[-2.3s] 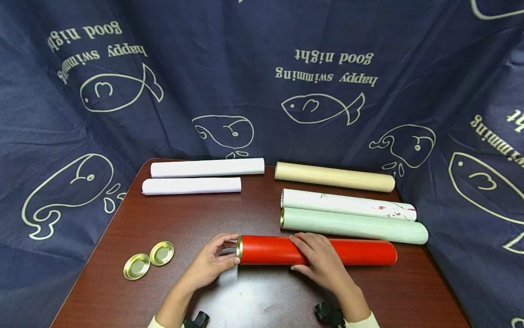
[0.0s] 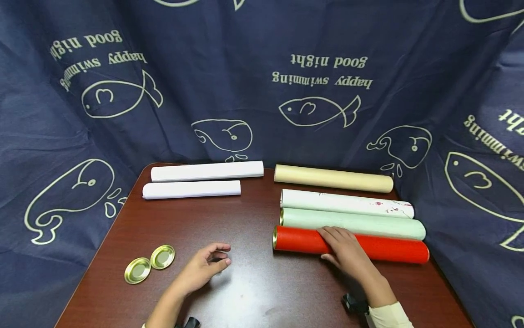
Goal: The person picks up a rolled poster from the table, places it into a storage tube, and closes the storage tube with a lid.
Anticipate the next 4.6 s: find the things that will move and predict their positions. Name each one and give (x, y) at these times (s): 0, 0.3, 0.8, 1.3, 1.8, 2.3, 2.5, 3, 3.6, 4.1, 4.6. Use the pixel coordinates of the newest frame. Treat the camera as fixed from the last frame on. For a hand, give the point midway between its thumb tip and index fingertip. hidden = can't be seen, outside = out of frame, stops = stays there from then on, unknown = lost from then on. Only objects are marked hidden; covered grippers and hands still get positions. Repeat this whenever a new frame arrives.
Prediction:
red storage tube: (350, 245) (351, 240) (350, 226) (351, 212) (349, 216) stops
mint green storage tube: (353, 223) (351, 218) (346, 207) (343, 194) stops
white floral storage tube: (347, 202) (346, 197) (342, 185) stops
cream storage tube: (333, 179) (333, 179) (333, 169) stops
left hand: (235, 256) (238, 257) (237, 257) (233, 256) (231, 257) (231, 254) (230, 253) (230, 255) (226, 259) (216, 241) (202, 199)
right hand: (325, 243) (326, 238) (328, 228) (328, 212) (326, 214) (328, 211) (329, 210) (333, 214) (334, 214) (337, 196) (333, 180)

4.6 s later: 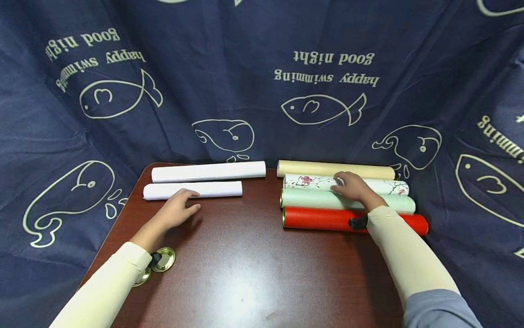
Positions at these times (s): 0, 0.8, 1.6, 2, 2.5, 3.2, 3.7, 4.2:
white floral storage tube: (346, 185) (319, 183) (304, 185) (303, 185) (302, 176) (342, 195) (349, 216) (349, 227)
shorter rolled white poster: (193, 190) (192, 192) (191, 202) (188, 207) (194, 209) (192, 217) (198, 218) (200, 225)
left hand: (202, 201) (196, 193) (196, 200) (194, 208) (199, 209) (196, 218) (202, 221) (204, 229)
right hand: (338, 182) (299, 180) (272, 185) (269, 184) (273, 171) (306, 184) (322, 204) (319, 223)

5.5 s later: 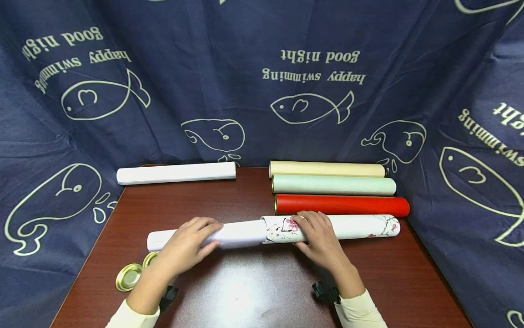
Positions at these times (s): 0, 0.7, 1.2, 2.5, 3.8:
shorter rolled white poster: (214, 236) (239, 237) (249, 235) (250, 236) hidden
left hand: (226, 235) (252, 238) (261, 241) (211, 239) (255, 235)

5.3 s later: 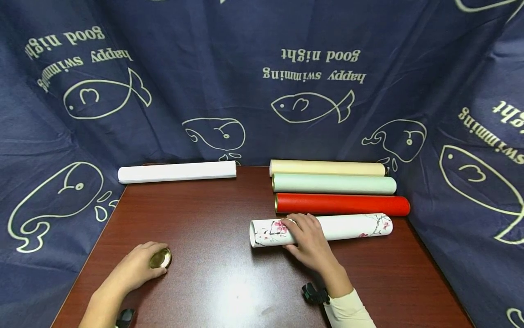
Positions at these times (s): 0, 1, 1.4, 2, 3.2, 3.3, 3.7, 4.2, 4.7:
white floral storage tube: (321, 229) (320, 231) (318, 231) (318, 232) (318, 234) (318, 234) (318, 233) (323, 228) (346, 216)
gold metal lid: (160, 259) (234, 242) (247, 240) (248, 241) (248, 244) (248, 244) (248, 242) (255, 233) (278, 213)
left hand: (172, 259) (239, 243) (254, 241) (250, 242) (254, 247) (254, 248) (255, 246) (256, 234) (218, 218)
right hand: (289, 234) (288, 236) (287, 238) (287, 240) (286, 242) (286, 243) (285, 242) (292, 233) (309, 215)

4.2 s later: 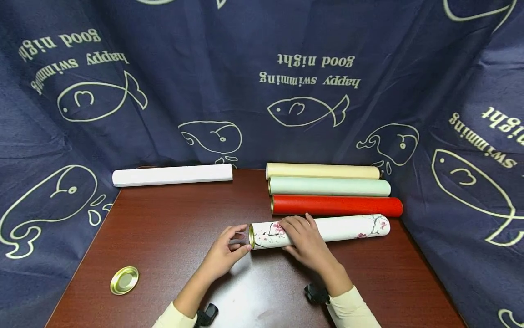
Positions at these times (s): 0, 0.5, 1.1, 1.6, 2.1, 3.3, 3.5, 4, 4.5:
white floral storage tube: (319, 231) (344, 217) (343, 211) (340, 206) stops
cream storage tube: (323, 170) (323, 170) (323, 170) (323, 170) (323, 170) (317, 169) (313, 169) (301, 170) (291, 171)
longer rolled white poster: (173, 175) (173, 175) (173, 175) (173, 175) (174, 174) (171, 189) (171, 192) (168, 199) (165, 210)
gold metal lid: (251, 236) (274, 216) (273, 214) (273, 219) stops
left hand: (252, 237) (214, 221) (191, 207) (190, 191) (197, 176) (199, 190) (199, 194) (194, 201) (189, 213)
right hand: (288, 236) (305, 218) (304, 216) (306, 207) (306, 183) (286, 169) (280, 170) (268, 171) (258, 173)

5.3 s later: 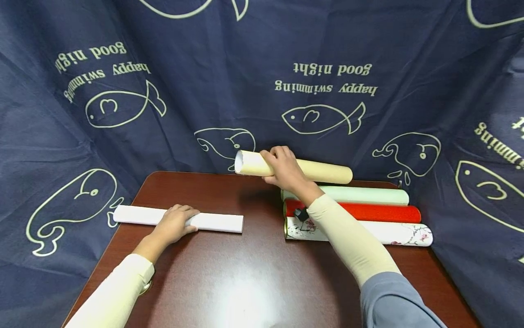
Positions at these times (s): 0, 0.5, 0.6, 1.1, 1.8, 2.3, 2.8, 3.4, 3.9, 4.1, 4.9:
cream storage tube: (294, 169) (335, 183) (343, 192) (360, 221) (355, 227) (351, 223) (350, 228) (347, 231) (343, 233) stops
longer rolled white poster: (178, 219) (179, 218) (179, 219) (180, 221) (176, 218) (184, 220) (208, 228) (214, 232) (231, 239) (241, 240) (242, 240)
left hand: (203, 221) (204, 221) (203, 221) (206, 221) (206, 218) (213, 221) (232, 230) (245, 233) (266, 238) (275, 239) (226, 239)
right hand: (266, 166) (300, 174) (305, 181) (322, 209) (321, 222) (317, 224) (312, 229) (309, 233) (304, 237) stops

